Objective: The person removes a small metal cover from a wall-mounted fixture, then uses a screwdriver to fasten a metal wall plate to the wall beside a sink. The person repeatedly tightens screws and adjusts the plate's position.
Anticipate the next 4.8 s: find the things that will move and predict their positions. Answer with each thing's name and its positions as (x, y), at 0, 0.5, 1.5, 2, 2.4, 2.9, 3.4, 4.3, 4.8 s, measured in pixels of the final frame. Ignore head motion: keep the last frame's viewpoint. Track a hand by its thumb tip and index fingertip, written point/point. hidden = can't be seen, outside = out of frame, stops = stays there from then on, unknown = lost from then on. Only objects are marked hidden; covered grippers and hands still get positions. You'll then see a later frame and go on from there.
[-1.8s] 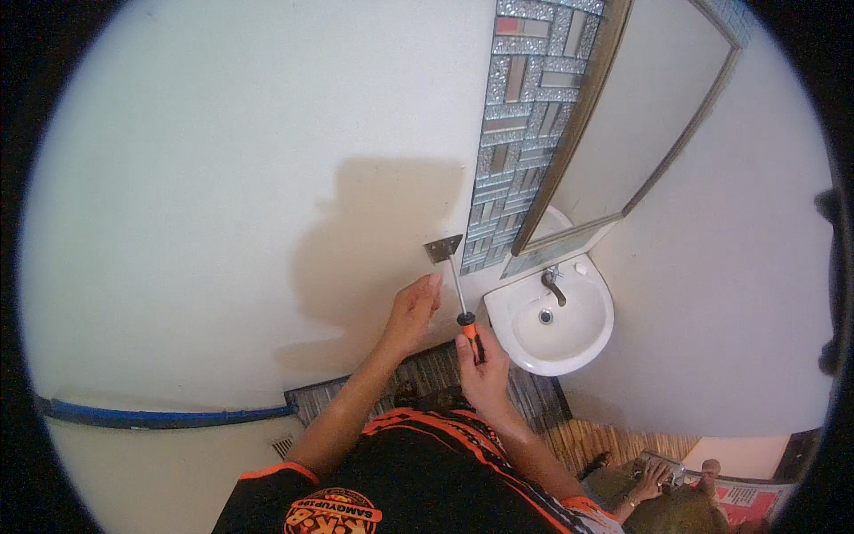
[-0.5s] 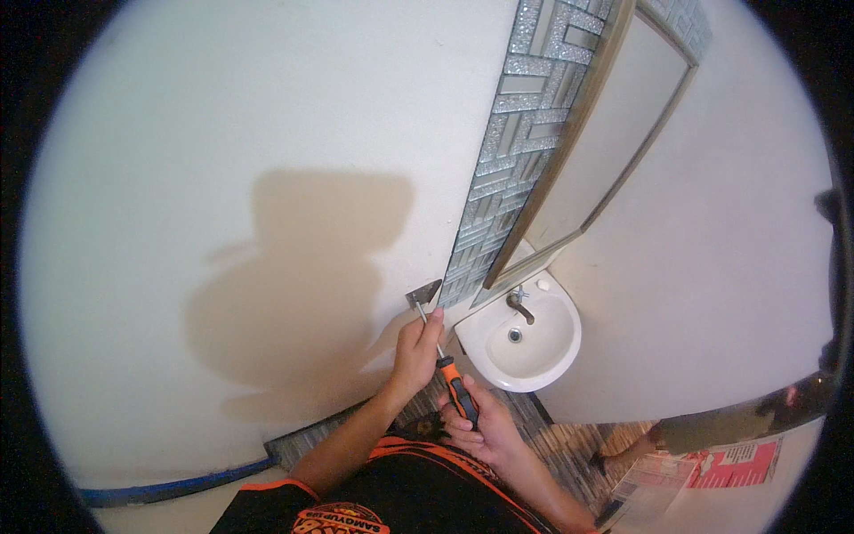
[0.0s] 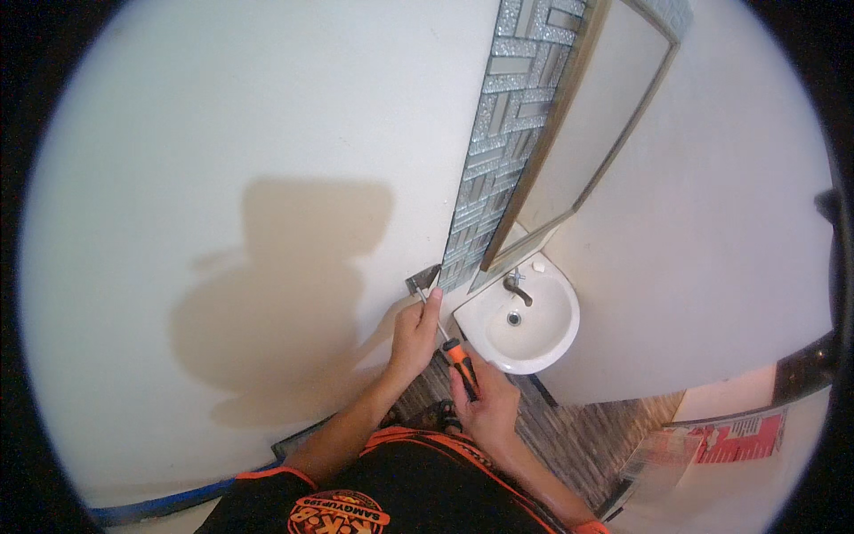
left hand: (433, 293)/(428, 328) (432, 296)/(430, 330) (534, 476)/(506, 455) (490, 411)/(459, 405) (437, 302)/(441, 334) (437, 300)/(438, 331) (438, 300)/(440, 330) (435, 296)/(438, 331) (426, 294)/(431, 329)
right hand: (454, 366)/(458, 352) (455, 368)/(464, 344) (464, 350)/(442, 371) (463, 359)/(472, 340) (461, 372)/(474, 348) (468, 375)/(469, 370) (460, 388)/(455, 390) (481, 376)/(472, 376) (464, 382)/(461, 384)

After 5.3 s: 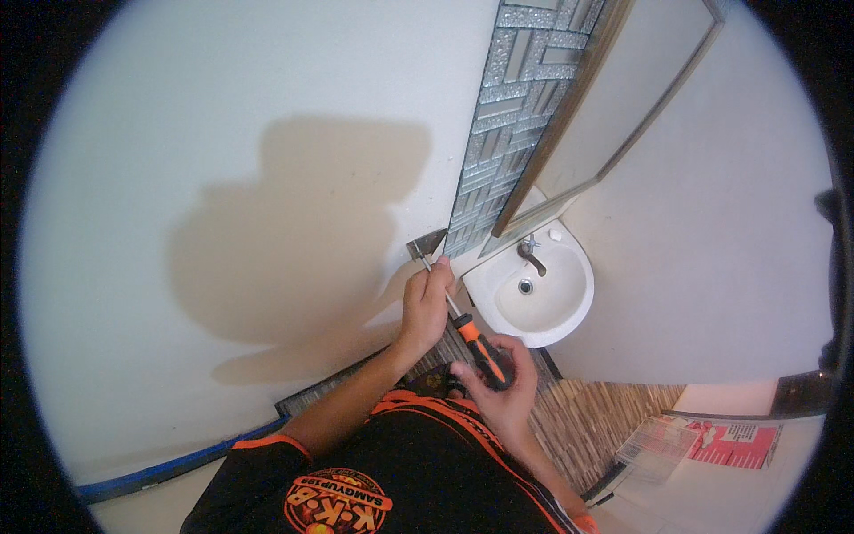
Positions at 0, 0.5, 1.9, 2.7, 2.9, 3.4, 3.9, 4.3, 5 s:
orange and black screwdriver: (463, 320) (456, 321) (442, 319) (434, 322) (439, 322) (411, 350) (399, 355) (389, 354) (379, 358)
trapezoid metal wall plate: (427, 244) (427, 244) (427, 244) (427, 244) (424, 252) (422, 253) (427, 254) (412, 240) (404, 254)
left hand: (439, 259)/(441, 293) (431, 256)/(436, 290) (430, 261)/(431, 295) (423, 267)/(425, 299) (426, 278)/(424, 309) (395, 309)/(397, 335) (379, 317)/(383, 346) (371, 319)/(376, 346) (359, 324)/(363, 350)
right hand: (467, 364)/(470, 350) (485, 349)/(462, 360) (479, 322)/(480, 315) (427, 262)/(422, 255) (419, 253)/(415, 251) (416, 248)/(418, 250) (428, 253)/(435, 239) (387, 279)/(392, 253) (400, 280)/(393, 269)

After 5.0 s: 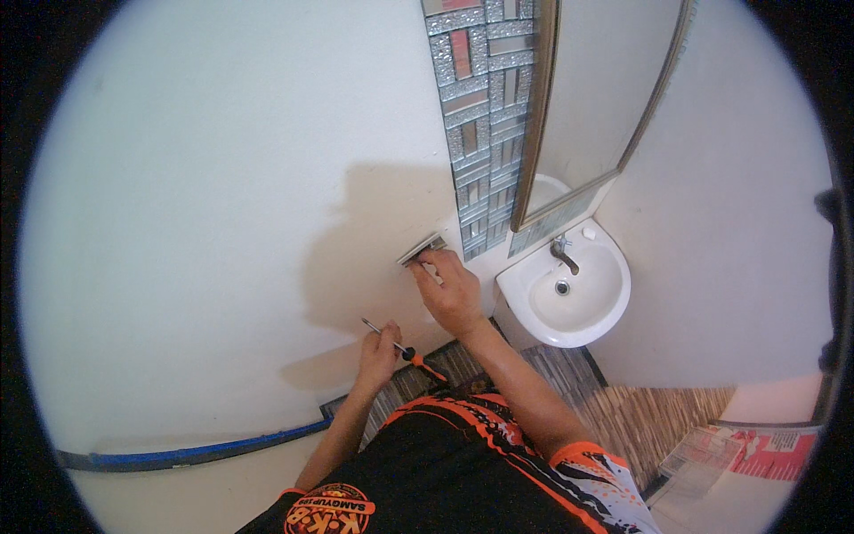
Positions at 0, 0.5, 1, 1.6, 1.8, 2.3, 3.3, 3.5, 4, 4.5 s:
orange and black screwdriver: (408, 354) (416, 351) (422, 350) (421, 348) (436, 345) (419, 354) (378, 376) (390, 364) (407, 283) (419, 264)
trapezoid metal wall plate: (422, 250) (416, 251) (439, 236) (443, 240) (434, 249) (444, 246) (442, 250) (440, 248) (439, 245) (427, 247)
left hand: (390, 321)/(394, 346) (397, 321)/(403, 348) (401, 320)/(410, 346) (406, 320)/(411, 345) (423, 308)/(427, 332) (409, 404)/(398, 411) (358, 339)/(359, 365) (375, 328)/(378, 350) (416, 274)/(406, 298) (425, 260)/(409, 271)
right hand: (423, 276)/(415, 265) (416, 277)/(410, 265) (437, 257)/(441, 251) (431, 251)/(439, 249) (456, 263)/(454, 270) (445, 244)/(442, 251) (439, 249)/(439, 247) (434, 253)/(435, 246) stops

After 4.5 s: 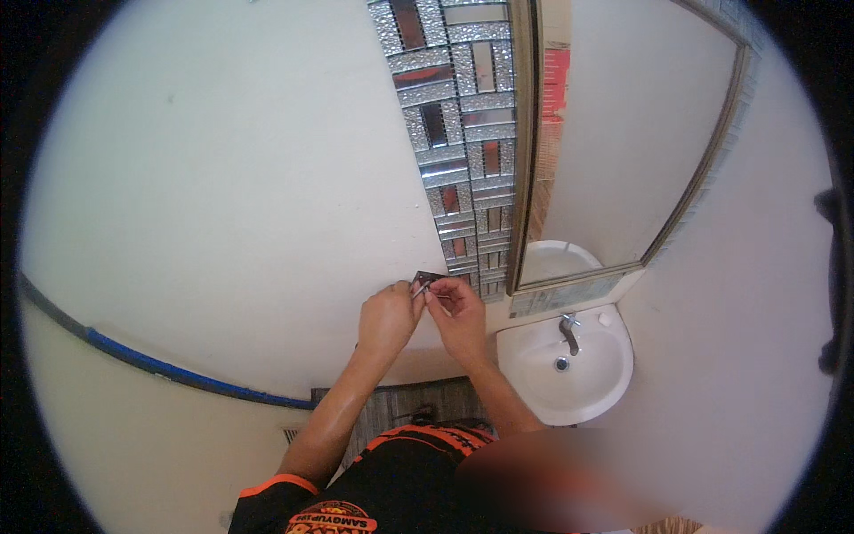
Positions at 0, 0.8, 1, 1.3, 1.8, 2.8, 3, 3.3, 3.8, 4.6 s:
small silver screw: hidden (420, 295) (424, 290) (418, 285) (420, 281) stops

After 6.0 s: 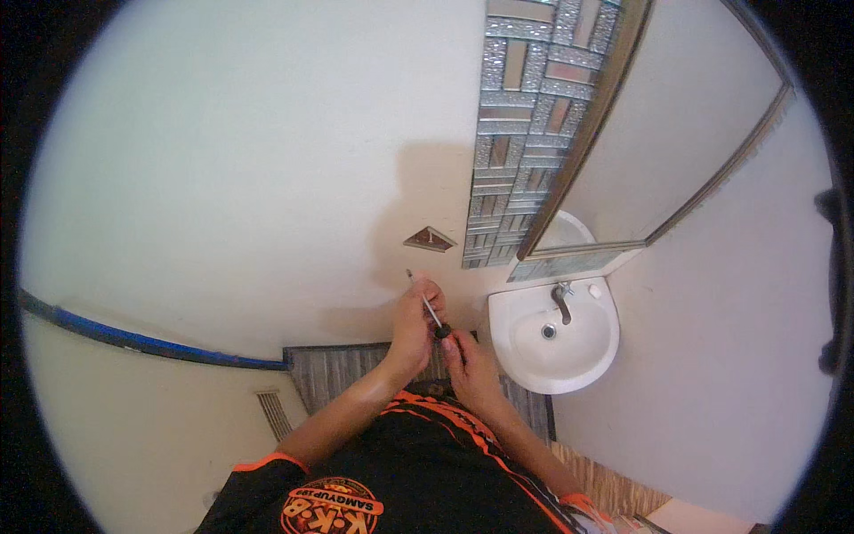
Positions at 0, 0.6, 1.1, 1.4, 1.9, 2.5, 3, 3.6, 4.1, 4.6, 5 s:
orange and black screwdriver: (442, 328) (452, 305) (445, 304) (463, 294) (456, 271) (464, 249) (446, 243) (445, 240) (437, 239) (427, 241) (421, 234)
trapezoid metal wall plate: (430, 240) (430, 240) (430, 240) (430, 240) (425, 236) (422, 235) (421, 232) stops
left hand: (413, 270)/(428, 296) (425, 308)/(452, 301) (427, 295)/(450, 282) (424, 273)/(425, 265) (416, 245)/(408, 246) (417, 238)/(407, 240) (416, 230)/(403, 231) (408, 225)/(394, 226) (404, 224)/(391, 226) stops
right hand: (441, 344)/(446, 338) (443, 326)/(447, 320) (434, 322)/(437, 320) (443, 305)/(448, 301) (436, 276)/(442, 277) (439, 254)/(444, 253) (427, 250)/(430, 252) (428, 247)/(434, 243) (424, 249)/(438, 229) (415, 255)/(423, 249) (407, 246)/(419, 241)

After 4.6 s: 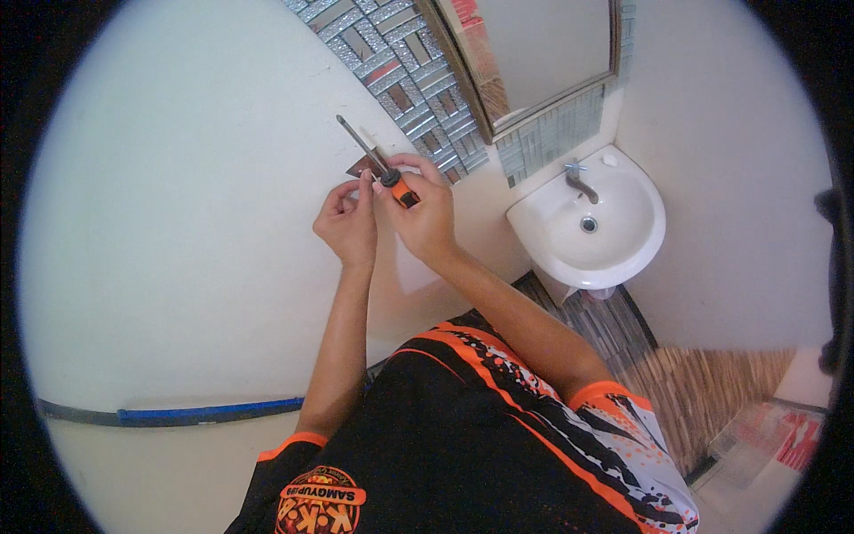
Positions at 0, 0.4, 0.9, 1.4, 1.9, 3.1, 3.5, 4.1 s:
orange and black screwdriver: (387, 174) (379, 171) (374, 166) (386, 161) (445, 159) (494, 200) (463, 191) (409, 175)
trapezoid metal wall plate: (367, 166) (367, 165) (368, 166) (367, 168) (372, 170) (366, 143) stops
left hand: (364, 174)/(361, 184) (365, 179)/(361, 184) (366, 182)/(362, 188) (369, 184)/(362, 176) (371, 184)/(366, 175) (355, 152)/(338, 150) (355, 146)/(340, 148) (356, 142)/(339, 143)
right hand: (383, 191)/(389, 184) (372, 187)/(383, 179) (368, 186)/(385, 180) (372, 185)/(385, 177) (406, 178)/(428, 177) (488, 207)/(475, 204) (435, 205)/(436, 185) (384, 198)/(389, 175)

